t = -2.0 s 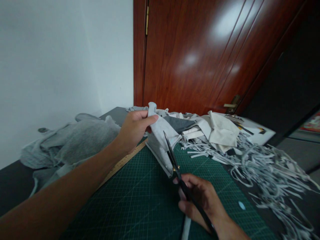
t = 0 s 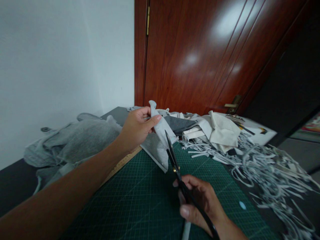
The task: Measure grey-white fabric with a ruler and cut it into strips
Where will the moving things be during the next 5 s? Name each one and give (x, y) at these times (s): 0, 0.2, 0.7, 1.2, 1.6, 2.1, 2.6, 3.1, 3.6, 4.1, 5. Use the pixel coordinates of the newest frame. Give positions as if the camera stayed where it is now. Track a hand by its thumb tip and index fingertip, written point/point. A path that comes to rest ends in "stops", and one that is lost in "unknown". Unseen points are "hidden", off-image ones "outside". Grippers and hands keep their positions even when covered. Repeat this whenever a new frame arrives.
black scissors: (179, 180) (180, 180) (179, 180) (179, 180) (179, 180) (179, 179) (180, 178) (182, 178) (182, 177) (182, 176) (183, 174)
grey-white fabric piece: (160, 137) (160, 137) (160, 137) (160, 137) (162, 138) (163, 132) (167, 131) (168, 131) (170, 132) (171, 135) (175, 140)
left hand: (164, 118)/(160, 119) (164, 118)/(159, 118) (165, 119)/(160, 120) (166, 120)/(161, 120) (165, 119)/(160, 120) (164, 114)/(158, 119) (166, 123)/(162, 114) (169, 128)/(166, 117) (170, 133)/(168, 117) (173, 133)/(168, 117) (176, 138)/(172, 125)
right hand: (181, 213)/(174, 190) (180, 216)/(174, 191) (178, 214)/(174, 190) (175, 210)/(174, 192) (174, 208)/(174, 195) (172, 206)/(173, 196) (173, 206)/(174, 194) (178, 207)/(175, 191) (177, 206)/(175, 191) (174, 202)/(175, 193) (177, 197)/(175, 190)

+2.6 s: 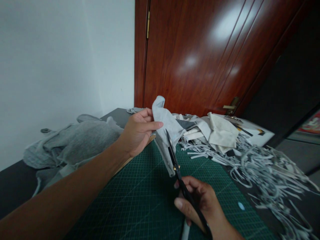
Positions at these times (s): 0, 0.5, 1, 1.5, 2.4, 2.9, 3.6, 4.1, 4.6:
black scissors: (179, 179) (181, 178) (181, 178) (181, 177) (182, 175) (183, 175) (183, 174) (177, 181) (172, 187)
grey-white fabric piece: (166, 133) (168, 132) (170, 133) (170, 136) (174, 141) (174, 142) (175, 145) (172, 144) (165, 150)
left hand: (166, 125)/(161, 115) (169, 130)/(166, 118) (170, 134)/(167, 118) (173, 134)/(167, 119) (176, 139)/(172, 126) (176, 140)/(173, 126) (178, 144)/(172, 127) (166, 120)/(169, 133) (170, 138)/(167, 138)
right hand: (172, 207)/(173, 195) (177, 207)/(175, 192) (177, 207)/(174, 191) (174, 202)/(174, 194) (176, 197)/(175, 191) (177, 199)/(176, 191) (176, 192)/(176, 189) (171, 209)/(172, 201) (166, 228)/(170, 209)

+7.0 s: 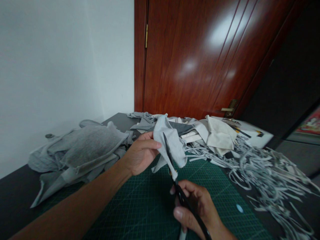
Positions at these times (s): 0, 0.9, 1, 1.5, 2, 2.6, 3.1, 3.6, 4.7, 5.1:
grey-white fabric piece: (169, 143) (167, 145) (167, 145) (168, 150) (167, 147) (166, 151) (166, 149) (167, 154) (168, 153) (167, 150)
left hand: (164, 146)/(166, 140) (162, 148)/(164, 141) (162, 149)/(165, 142) (161, 144)/(162, 143) (159, 149)/(147, 154) (159, 138)/(161, 138) (159, 144)/(162, 138) (163, 152)/(168, 146) (157, 144)/(160, 143) (159, 148)/(163, 144)
right hand: (173, 216)/(171, 198) (165, 220)/(171, 205) (167, 217)/(170, 205) (166, 215)/(169, 205) (169, 219)/(168, 202) (166, 216)/(168, 205) (170, 218)/(169, 200) (172, 217)/(170, 196) (164, 213)/(167, 206) (167, 218)/(167, 204)

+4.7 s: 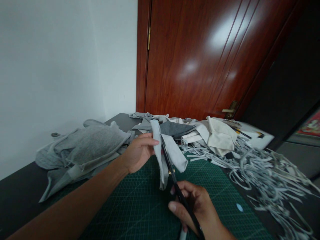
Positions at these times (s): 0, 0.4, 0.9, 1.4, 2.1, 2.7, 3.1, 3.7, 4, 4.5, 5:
black scissors: (174, 181) (174, 182) (174, 181) (176, 181) (175, 181) (175, 182) (174, 182) (175, 181) (175, 180) (176, 180) (184, 173)
grey-white fabric piece: (170, 152) (169, 149) (171, 158) (171, 153) (172, 160) (172, 162) (173, 159) (175, 160) (174, 161) (175, 163) (174, 171)
short grey-white fabric strip: hidden hidden hidden hidden hidden hidden hidden (160, 165) (161, 166) (158, 171) (150, 165)
left hand: (160, 143)/(163, 142) (162, 146)/(165, 143) (166, 153)/(169, 150) (161, 140)/(163, 141) (167, 154)/(167, 153) (165, 155)/(167, 153) (165, 140)/(167, 139) (168, 149)/(171, 148) (168, 152)/(171, 150) (169, 158)/(171, 156) (164, 156)/(168, 150)
right hand: (166, 209)/(169, 203) (169, 213)/(169, 201) (171, 213)/(168, 200) (171, 209)/(170, 198) (170, 211)/(169, 197) (167, 209)/(169, 203) (167, 207)/(168, 199) (170, 212)/(168, 196) (166, 208)/(168, 198) (167, 207)/(169, 198) (175, 201)/(177, 190)

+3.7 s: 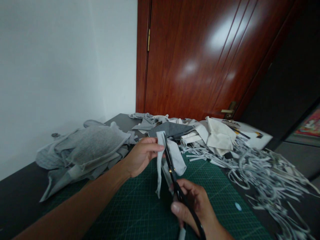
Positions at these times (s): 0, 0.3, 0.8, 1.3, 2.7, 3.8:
black scissors: (174, 180) (174, 180) (175, 179) (183, 173) (215, 141) (182, 161)
grey-white fabric piece: (174, 160) (174, 161) (174, 162) (173, 170) (181, 176) (154, 174)
short grey-white fabric strip: (159, 164) (160, 166) (157, 171) (150, 165) hidden (143, 169)
left hand: (168, 148)/(170, 148) (168, 152)/(170, 150) (168, 157)/(170, 156) (163, 156)/(167, 150) (200, 149)/(196, 151) (191, 230)/(189, 230)
right hand: (169, 210)/(168, 195) (165, 207)/(168, 197) (166, 205)/(169, 197) (174, 199)/(176, 189) (196, 157)/(205, 148) (176, 180)/(185, 170)

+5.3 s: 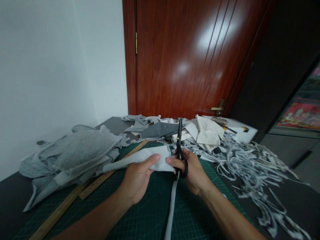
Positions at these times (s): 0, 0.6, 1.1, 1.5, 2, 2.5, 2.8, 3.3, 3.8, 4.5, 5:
black scissors: (179, 148) (178, 147) (160, 162) (157, 167) (157, 165) stops
grey-white fabric piece: (145, 159) (145, 150) (126, 126) (119, 125) (124, 133) (126, 135) (127, 135) (126, 136) (128, 135) stops
left hand: (162, 154)/(160, 148) (164, 148)/(165, 148) (149, 125)/(147, 117) (145, 123)/(141, 119) (149, 130)/(148, 140) (150, 132)/(151, 141) (150, 133)/(153, 139) (151, 133)/(152, 142) unknown
right hand: (163, 161)/(174, 155) (164, 155)/(173, 155) (151, 176)/(156, 174) (148, 184)/(152, 178) (148, 185)/(153, 177) (148, 185)/(154, 178) (147, 188)/(154, 178) (146, 187)/(156, 181) (144, 186)/(154, 180) stops

